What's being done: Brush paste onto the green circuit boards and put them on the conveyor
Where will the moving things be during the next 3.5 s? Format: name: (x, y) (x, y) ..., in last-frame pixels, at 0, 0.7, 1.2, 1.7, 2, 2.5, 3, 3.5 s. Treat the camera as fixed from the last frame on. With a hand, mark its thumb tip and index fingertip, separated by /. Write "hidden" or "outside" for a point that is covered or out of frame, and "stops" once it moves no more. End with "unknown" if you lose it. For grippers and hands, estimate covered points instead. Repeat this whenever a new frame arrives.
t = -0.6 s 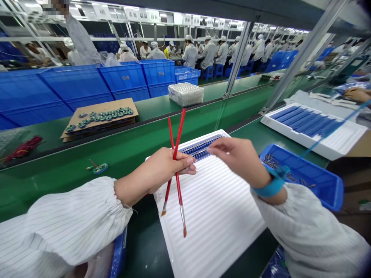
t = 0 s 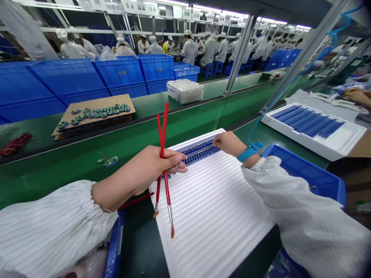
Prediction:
pair of red paintbrushes: (163, 164) (162, 163) (163, 164) (173, 186) (176, 204) (216, 236) (262, 163) (355, 91)
left hand: (185, 157)/(187, 159) (184, 156)/(186, 157) (185, 156)/(186, 159) (193, 170)/(197, 174) (195, 177)/(204, 179) unknown
right hand: (215, 144)/(214, 145) (214, 144)/(213, 146) (216, 144)/(213, 146) (186, 184)/(179, 169) (204, 183)/(194, 183) (256, 263)/(194, 164) (250, 201)/(237, 172) outside/(337, 80)

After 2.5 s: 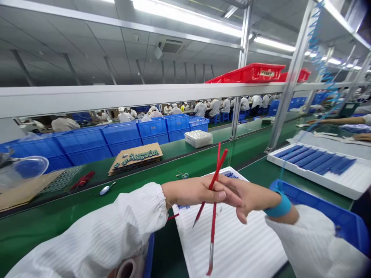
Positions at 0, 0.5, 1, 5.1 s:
pair of red paintbrushes: (213, 199) (228, 174) (269, 147) (219, 221)
small green circuit board with wires: (184, 176) (184, 176) (184, 176) (141, 221)
left hand: (233, 199)/(249, 208) (229, 198)/(230, 212) (210, 150)/(210, 150) (146, 237)/(151, 204)
right hand: (236, 224)/(207, 182) (224, 186)/(221, 178) (270, 142)/(262, 143) (242, 205)/(242, 213)

